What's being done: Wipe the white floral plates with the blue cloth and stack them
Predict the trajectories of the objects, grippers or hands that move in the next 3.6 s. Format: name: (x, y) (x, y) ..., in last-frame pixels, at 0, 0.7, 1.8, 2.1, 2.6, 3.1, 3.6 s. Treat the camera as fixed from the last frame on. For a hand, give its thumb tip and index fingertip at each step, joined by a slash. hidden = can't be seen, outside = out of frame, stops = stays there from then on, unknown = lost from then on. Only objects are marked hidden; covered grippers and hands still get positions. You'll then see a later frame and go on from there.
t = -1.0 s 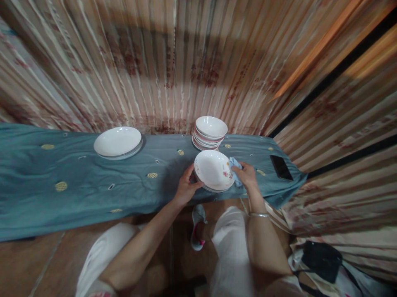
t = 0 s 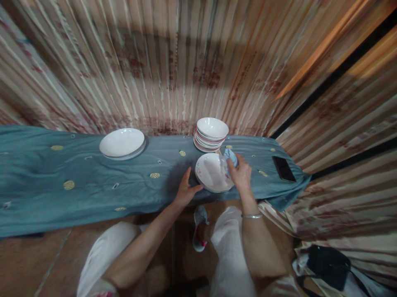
blue cloth: (230, 157) (164, 169) hidden hidden (132, 166) (152, 202) (162, 171)
white plate with thin rim: (122, 141) (122, 141) (119, 144) (120, 145) (117, 150) (143, 170) (149, 175)
left hand: (202, 185)/(192, 167) (160, 172)/(151, 161) (122, 169)/(119, 163) (121, 168)/(118, 163) (113, 160)/(119, 161) (135, 179)/(138, 177) (142, 178)/(143, 179)
right hand: (229, 160)/(231, 154) (168, 171)/(162, 169) (135, 159)/(136, 157) (132, 159)/(136, 160) (129, 166)/(133, 164) (149, 198)/(149, 186) (162, 165)/(163, 160)

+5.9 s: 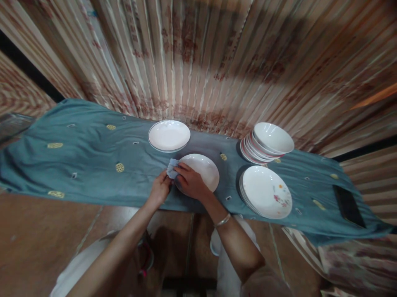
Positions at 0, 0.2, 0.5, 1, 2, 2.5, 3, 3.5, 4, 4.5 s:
blue cloth: (173, 168) (173, 176) (177, 183) (191, 198) (218, 173) (212, 166) (202, 160) (189, 160) (178, 168) (177, 181)
right hand: (179, 176)/(172, 168) (179, 182)/(168, 177) (179, 188)/(174, 191) (195, 197)/(188, 198) (220, 180)/(211, 175) (215, 169)/(207, 164) (206, 165)/(198, 156) (194, 166)/(185, 156) (184, 175)/(175, 163) (182, 186)/(171, 180)

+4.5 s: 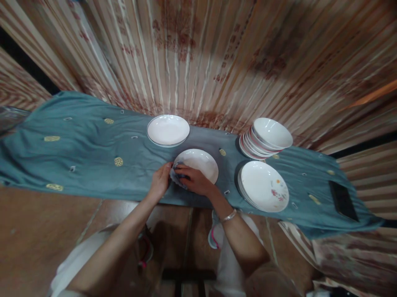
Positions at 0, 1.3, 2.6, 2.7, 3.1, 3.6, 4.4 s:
blue cloth: (176, 175) (203, 176) (192, 161) (189, 165) (187, 175) (196, 181) (203, 168)
left hand: (170, 163)/(176, 166) (176, 169)/(176, 165) stops
right hand: (181, 180)/(170, 174) (208, 178)/(204, 180) (194, 170)/(186, 162) (192, 172)/(183, 165) (193, 179)/(182, 178) (199, 180)/(194, 185) (208, 168)/(201, 172)

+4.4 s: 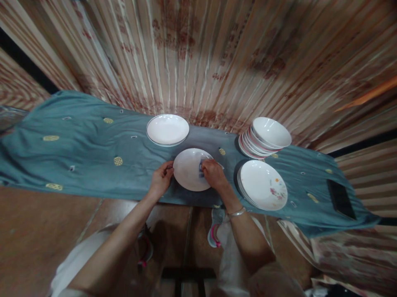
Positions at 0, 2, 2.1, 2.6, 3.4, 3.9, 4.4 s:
blue cloth: (202, 167) (181, 177) (183, 180) (196, 187) (207, 169) (205, 163) (203, 155)
right hand: (207, 168)/(201, 171) (187, 184)/(174, 183) (189, 186)/(177, 186) (202, 188)/(193, 190) (212, 170)/(206, 175) (209, 165)/(202, 165) (203, 163)/(197, 160)

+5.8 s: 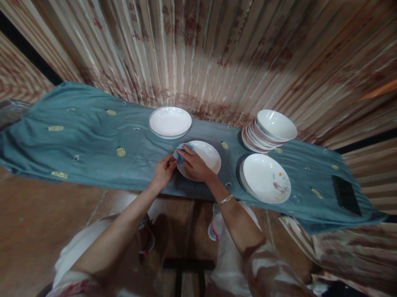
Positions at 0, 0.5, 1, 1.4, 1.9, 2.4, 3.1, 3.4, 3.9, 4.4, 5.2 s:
blue cloth: (181, 153) (178, 165) (196, 177) (217, 163) (229, 156) (234, 150) (191, 143) (198, 137) (204, 136) (205, 142) (202, 158)
white plate with thin rim: (198, 161) (198, 160) (198, 163) (198, 163) (198, 159) (208, 159) (204, 157) (205, 157) (199, 157) (193, 158) (192, 163)
left hand: (178, 160)/(179, 157) (174, 156)/(176, 156) (178, 157)/(176, 152) (201, 186)/(204, 180) (202, 176)/(206, 175) (200, 156)/(197, 157) (196, 155)/(193, 156) (194, 155)/(193, 156) (184, 152)/(188, 150) (177, 153)/(182, 148) (176, 159)/(182, 155)
right hand: (184, 162)/(175, 151) (183, 172)/(171, 164) (203, 179)/(192, 181) (216, 164)/(212, 161) (233, 157)/(234, 150) (237, 150)/(237, 144) (194, 155)/(186, 140) (198, 148)/(193, 134) (204, 144)/(201, 131) (204, 149)/(204, 137) (204, 166)/(204, 153)

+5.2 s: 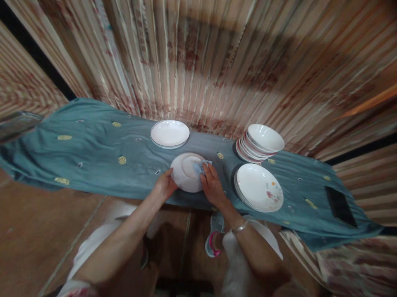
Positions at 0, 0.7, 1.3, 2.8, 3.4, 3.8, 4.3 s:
blue cloth: (199, 167) (191, 175) (172, 174) (181, 154) (194, 155) (201, 162) (203, 168)
right hand: (201, 175)/(201, 163) (194, 189)/(185, 178) (174, 183)/(169, 176) (183, 156)/(183, 155) (196, 158)/(196, 154) (203, 164)/(202, 158) (203, 175)/(206, 164)

